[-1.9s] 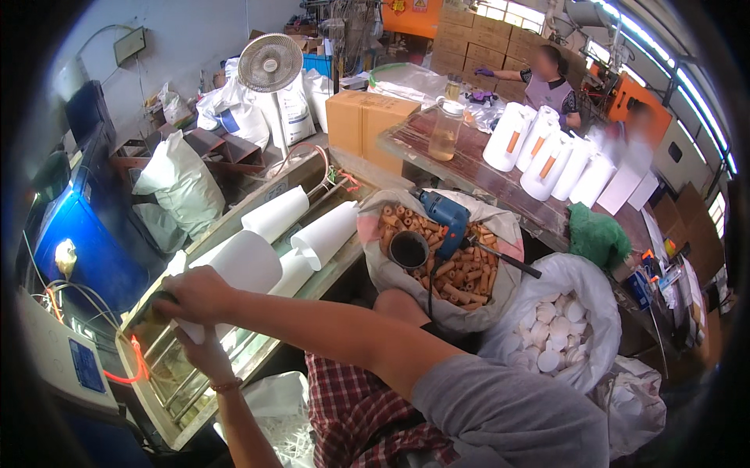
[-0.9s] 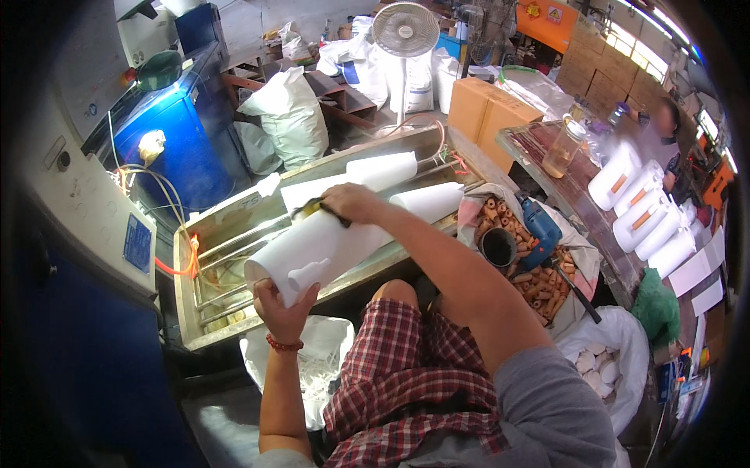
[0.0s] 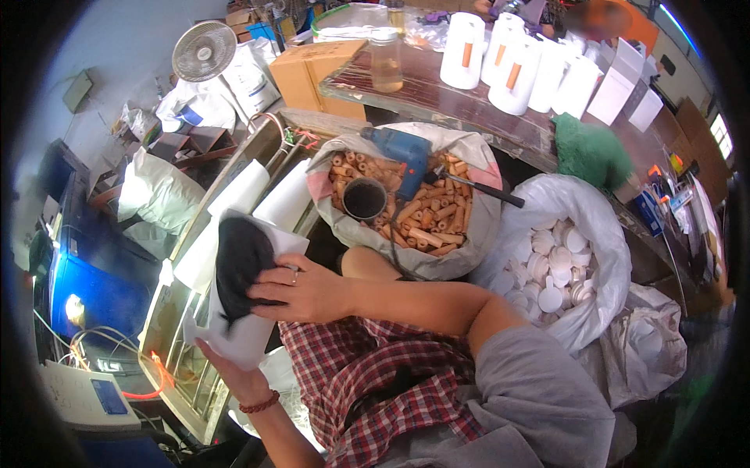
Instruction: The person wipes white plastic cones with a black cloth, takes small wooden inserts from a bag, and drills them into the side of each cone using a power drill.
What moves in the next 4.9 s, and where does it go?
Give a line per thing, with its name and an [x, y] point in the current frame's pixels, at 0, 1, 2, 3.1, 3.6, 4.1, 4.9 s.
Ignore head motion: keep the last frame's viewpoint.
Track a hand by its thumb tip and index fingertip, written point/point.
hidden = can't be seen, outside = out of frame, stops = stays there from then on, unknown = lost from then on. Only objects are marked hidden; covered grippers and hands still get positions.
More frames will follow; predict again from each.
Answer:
white plastic cone-shaped pitcher: [252, 292] [331, 344] [337, 349] [339, 347] [335, 346] [329, 344] [246, 263]
black and yellow cloth: [240, 263] [460, 214] stops
wooden handle insert: hidden hidden hidden hidden [289, 349] [283, 334] [274, 311]
left hand: [197, 343]/[198, 320] [291, 376]/[259, 344] [297, 361]/[263, 343] [309, 377]/[271, 355] [283, 366]/[269, 354] [286, 345]/[276, 335] [257, 301]/[265, 290]
right hand: [283, 312]/[264, 308] [408, 239]/[407, 226] [300, 352]/[291, 340] [294, 364]/[292, 354] [386, 269]/[381, 255] [561, 243]/[579, 243] [347, 280]/[348, 223]

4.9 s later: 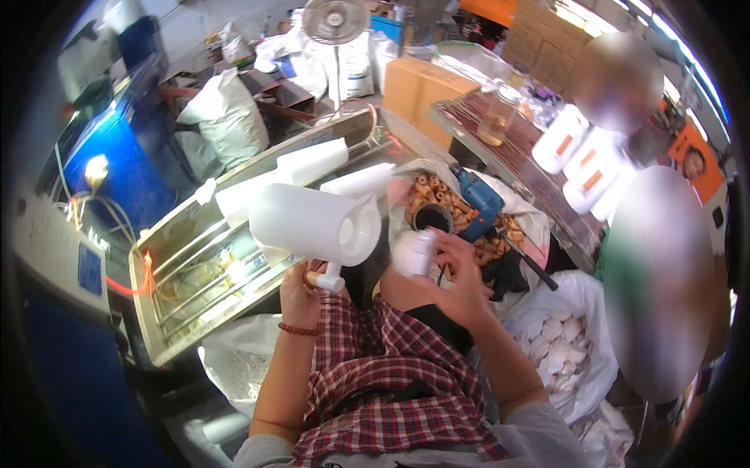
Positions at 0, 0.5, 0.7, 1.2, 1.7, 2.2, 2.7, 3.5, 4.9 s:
white plastic cone-shaped pitcher: [311, 222] [288, 234] [276, 230] [241, 248] [236, 252] [221, 262] [221, 259] [343, 353] [343, 343]
wooden handle insert: [313, 278] [291, 287] [286, 286] [259, 299] [254, 301] [236, 309] [239, 309] hidden [319, 313]
round white lid: [414, 253] [346, 236] [339, 230] [281, 244] [279, 242] [277, 253] [284, 261] hidden hidden
blue power drill: [482, 197] [482, 197] [482, 197] [482, 197] [482, 197] [482, 197] [482, 197] [482, 197] [515, 218]
left hand: [303, 262]/[314, 256] [290, 272]/[296, 270] [283, 270]/[286, 265] [250, 286]/[253, 287] [247, 292]/[245, 288] [226, 300]/[226, 296] [234, 298]/[223, 293] [317, 318]/[318, 323] [411, 222]/[412, 215]
right hand: [415, 281]/[438, 235] [342, 259]/[366, 211] [332, 252]/[359, 201] [301, 272]/[276, 242] [280, 259]/[287, 227] [275, 255]/[283, 242] [287, 287]/[294, 236] [496, 258]/[491, 253] [518, 243]/[506, 240]

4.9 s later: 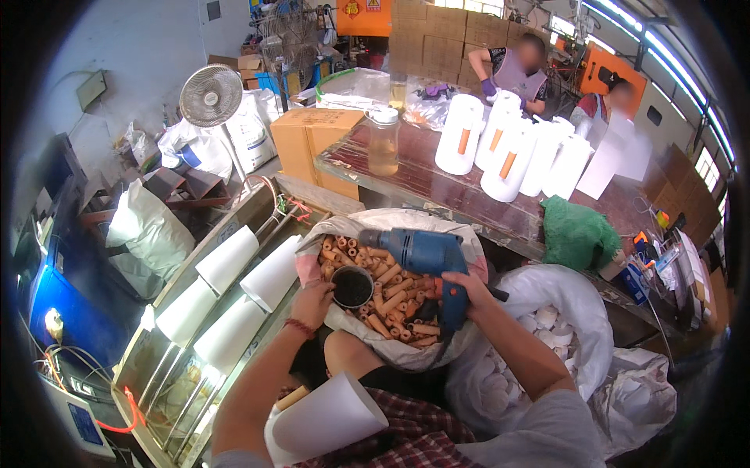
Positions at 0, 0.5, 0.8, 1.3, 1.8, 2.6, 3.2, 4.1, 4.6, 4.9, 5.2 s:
white plastic cone-shaped pitcher: [326, 421] [326, 421] [326, 421] [326, 421] [326, 421] [330, 430] [294, 448] [300, 449] [304, 448] [321, 465] [323, 455]
wooden handle insert: [292, 398] [292, 398] [292, 398] [292, 398] [292, 398] [291, 411] [259, 419] [271, 412] [272, 413] [281, 428] [270, 436]
blue power drill: [431, 254] [363, 356] [362, 359] [360, 358] [359, 356] [366, 352] [368, 356] [362, 363] [367, 357] [369, 363] [388, 348]
left hand: [330, 294]/[330, 286] [249, 381]/[245, 380] [254, 384]/[248, 381] [248, 381]/[245, 382] [253, 382]/[249, 382] [282, 420]/[281, 419] [252, 422]/[255, 416] [269, 417]/[267, 409] [271, 423]/[264, 409] [288, 440]/[279, 430] [283, 444]/[270, 431]
right hand: [445, 276]/[434, 275] [390, 365]/[378, 366] [387, 366]/[377, 367] [388, 365]/[377, 367] [387, 362]/[376, 363] [401, 354]/[393, 356] [406, 352]/[395, 356] [401, 361]/[387, 360] [411, 361]/[395, 358] [415, 367]/[396, 357] [433, 353]/[414, 346]

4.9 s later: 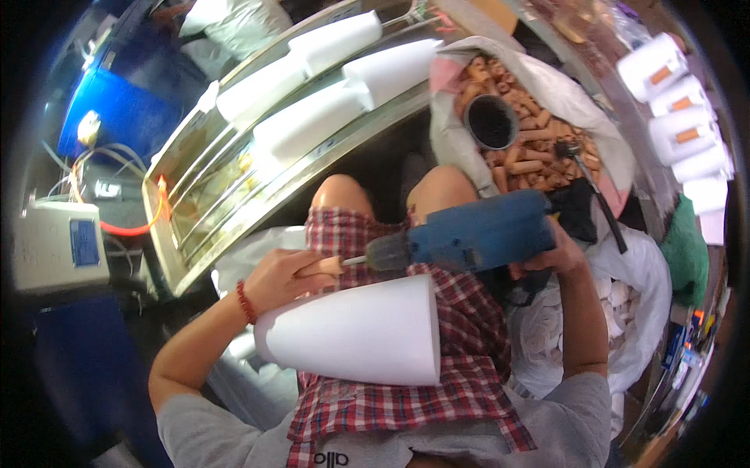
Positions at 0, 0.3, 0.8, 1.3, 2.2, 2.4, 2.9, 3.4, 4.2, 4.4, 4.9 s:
white plastic cone-shaped pitcher: [349, 331] [356, 316] [372, 318] [370, 285] [712, 167] [705, 163] [683, 120] stops
wooden handle insert: [323, 267] [305, 271] [322, 289] [316, 264] [665, 202] [714, 188] [695, 138] [686, 132] stops
blue power drill: [480, 233] [511, 226] [549, 97] [550, 105] stops
white plastic cone-shaped pitcher: hidden hidden hidden hidden hidden hidden hidden [240, 346] [243, 337] [218, 327] [231, 348]
left hand: [326, 288]/[321, 269] [318, 290]/[308, 267] [351, 313]/[320, 298] [311, 308]/[294, 240] [256, 219]/[258, 202] [277, 200]/[277, 186] [225, 230]/[220, 227] [237, 348]/[225, 349] [271, 332]/[252, 316] [237, 333]/[224, 335] [224, 390]/[234, 378]
right hand: [527, 269]/[510, 242] [552, 264]/[535, 241] [553, 112]/[539, 112] [383, 250]/[367, 192] [692, 146]/[689, 158] [691, 157]/[686, 167] [685, 133]/[687, 146] [669, 155]/[667, 158] [615, 144]/[611, 125] [502, 180]/[491, 147] [346, 282]/[327, 262]

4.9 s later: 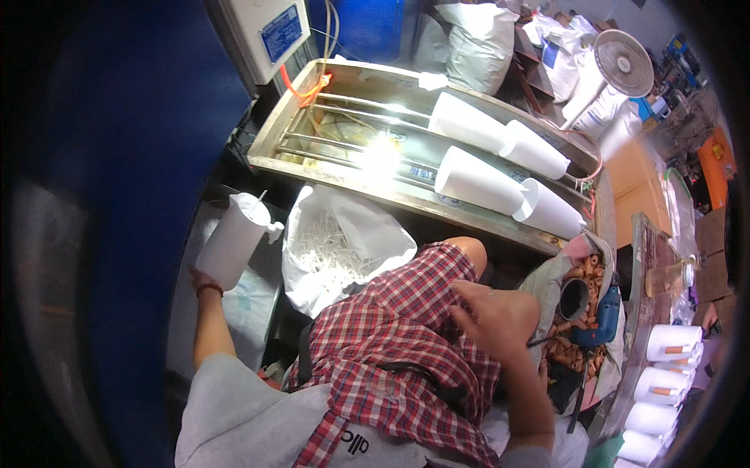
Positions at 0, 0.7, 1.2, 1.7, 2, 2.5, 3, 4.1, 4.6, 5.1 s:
black and yellow cloth: [562, 384] [562, 384] [562, 384] [562, 384] [562, 384] [571, 390] [528, 290] [529, 265] [534, 247] [536, 252]
white plastic cone-shaped pitcher: [234, 240] [355, 274] [351, 279] [350, 175] [369, 142] [392, 156] [389, 149] stops
white plastic cone-shaped pitcher: [534, 150] [534, 150] [534, 150] [534, 150] [534, 150] [534, 150] [534, 150] [534, 150] [539, 150] [497, 132]
white plastic cone-shaped pitcher: [468, 123] [468, 123] [468, 123] [468, 123] [468, 123] [468, 123] [468, 123] [468, 123] [468, 123] [443, 102]
left hand: [189, 259]/[205, 260] [313, 232]/[334, 248] [311, 239]/[334, 251] [290, 152]/[313, 153] [323, 114]/[329, 123] [343, 120]/[342, 129] [527, 303]/[534, 294] [501, 252]/[507, 247] [530, 164]/[546, 134] [487, 148]/[499, 120]
right hand: [457, 312]/[460, 289] [366, 315]/[373, 277] [355, 313]/[353, 280] [444, 286]/[457, 256] [558, 362]/[576, 353] [585, 394]/[584, 390] [536, 302]/[544, 284] [544, 253]/[539, 243] [534, 253]/[538, 238] [545, 258]/[539, 244]

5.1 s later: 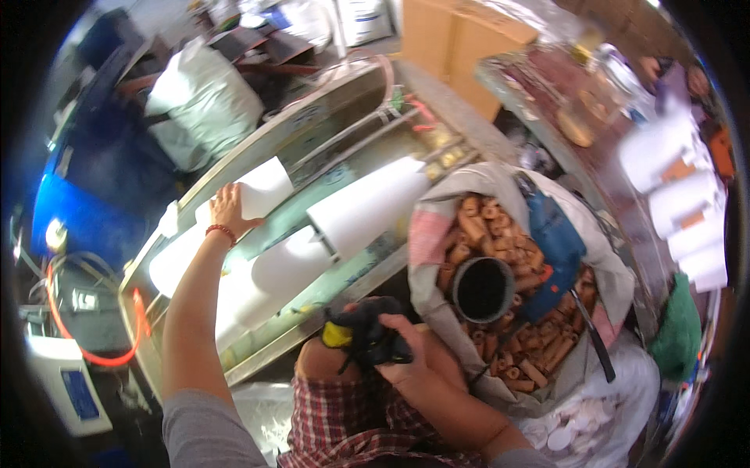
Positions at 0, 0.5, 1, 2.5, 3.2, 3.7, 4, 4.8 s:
black and yellow cloth: [366, 331] [358, 338] [368, 330] [161, 389] [207, 341] [391, 453] hidden hidden
white plastic cone-shaped pitcher: [248, 197] [200, 242] [167, 261] [214, 288] [221, 353] [244, 376] [339, 429] [365, 454]
white plastic cone-shaped pitcher: [178, 260] [156, 301] [145, 322] stops
left hand: [256, 223]/[237, 186] [247, 233]/[243, 233] [185, 287]/[171, 270] [180, 357]/[176, 328] [219, 396]/[203, 370] [186, 428]/[196, 400] [264, 441]/[267, 425] [308, 449]/[279, 436]
right hand: [385, 317]/[367, 302] [376, 323]/[357, 309] [388, 307]/[369, 300] [152, 393]/[151, 379] [192, 325]/[197, 299] [406, 442]/[397, 439] [535, 365]/[546, 350] [538, 348]/[542, 328]

